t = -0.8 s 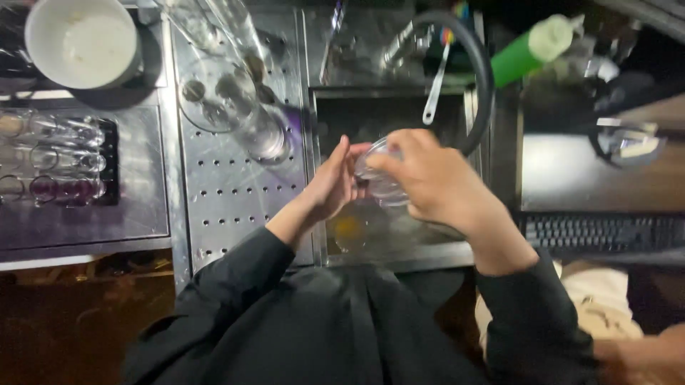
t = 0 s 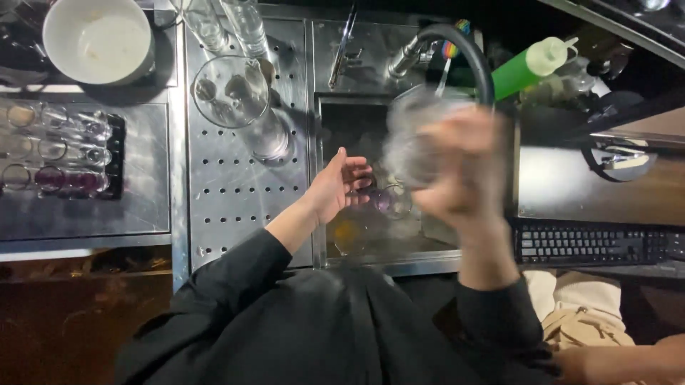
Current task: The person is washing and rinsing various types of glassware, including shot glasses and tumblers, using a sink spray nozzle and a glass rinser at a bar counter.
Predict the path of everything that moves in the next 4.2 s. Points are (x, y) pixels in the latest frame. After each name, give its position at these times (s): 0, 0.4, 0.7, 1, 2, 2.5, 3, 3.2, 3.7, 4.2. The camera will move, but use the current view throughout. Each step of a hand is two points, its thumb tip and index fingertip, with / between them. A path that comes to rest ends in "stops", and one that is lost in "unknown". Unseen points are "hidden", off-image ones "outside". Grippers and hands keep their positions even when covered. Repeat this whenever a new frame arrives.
stack of clear round glass dishes: (423, 139) (445, 157) (361, 183) (389, 217) (356, 225) (367, 222) (431, 141) (455, 100) (464, 57) (479, 49)
left hand: (340, 152)/(364, 166) (324, 153)/(346, 163) (336, 154)/(352, 157) (385, 216)/(399, 162) (351, 198)/(355, 182) (361, 185)/(363, 190) (458, 188)/(425, 114) (475, 146)/(471, 73) (484, 122)/(502, 34) (489, 140)/(505, 40)
right hand: (413, 172)/(421, 134) (422, 204)/(440, 145) (348, 209)/(381, 170) (358, 198)/(381, 167) (345, 246)/(371, 207) (357, 241)/(377, 190) (336, 217)/(374, 153) (327, 213)/(355, 158) (346, 201)/(365, 168) (332, 195)/(350, 175)

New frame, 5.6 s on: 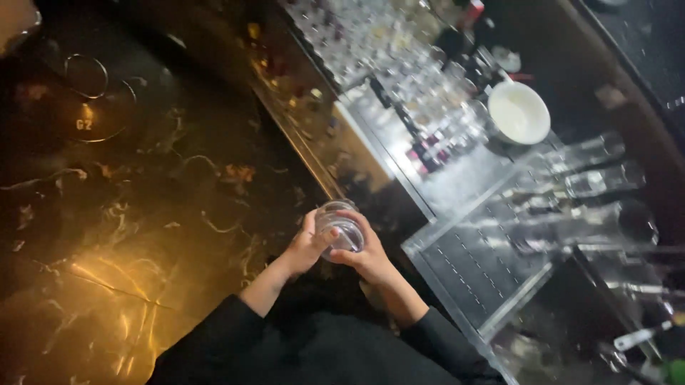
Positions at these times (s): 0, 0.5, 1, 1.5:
stack of clear round glass dishes: (339, 230) (209, 141) (120, 31) (178, 31)
left hand: (345, 231)/(329, 213) (210, 151)/(193, 134) (126, 50)/(108, 50) (177, 36)/(162, 27)
right hand: (323, 259)/(334, 214) (202, 161)/(207, 124) (116, 42)/(104, 10) (182, 45)/(175, 21)

